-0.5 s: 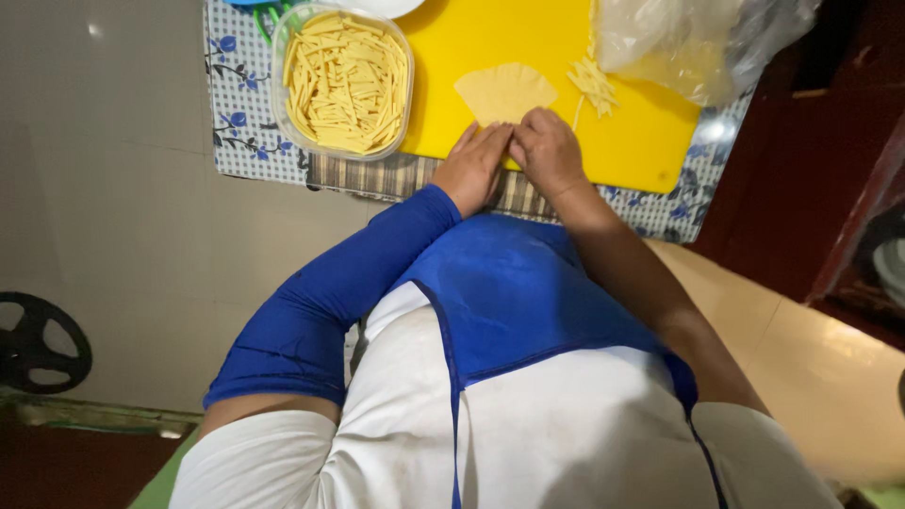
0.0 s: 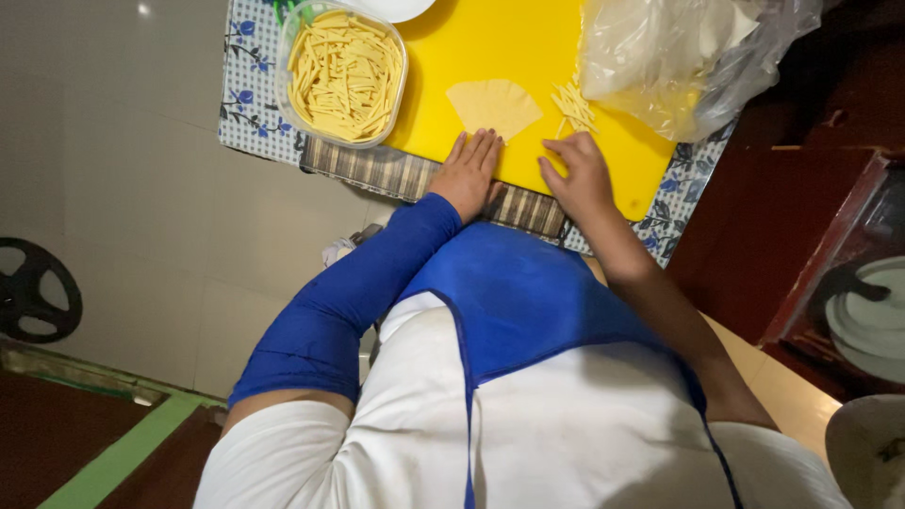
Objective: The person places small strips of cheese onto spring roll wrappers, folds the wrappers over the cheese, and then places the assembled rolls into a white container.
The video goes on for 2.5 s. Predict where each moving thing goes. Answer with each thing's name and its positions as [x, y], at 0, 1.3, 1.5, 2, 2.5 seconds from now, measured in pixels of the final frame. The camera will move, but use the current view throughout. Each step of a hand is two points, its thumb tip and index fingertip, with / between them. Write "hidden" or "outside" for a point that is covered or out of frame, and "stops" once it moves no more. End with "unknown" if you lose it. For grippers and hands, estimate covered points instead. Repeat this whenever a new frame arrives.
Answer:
pale spring roll wrapper: [493, 109] [462, 98] [470, 97] [478, 93] [491, 102]
left hand: [498, 185]/[496, 138] [501, 142]/[481, 74] [513, 141]/[492, 72] [496, 149]/[492, 95] [491, 158]/[494, 108]
right hand: [542, 162]/[547, 145] [517, 147]/[521, 129] [503, 123]/[506, 106] [499, 119]/[503, 113] [527, 121]/[533, 114]

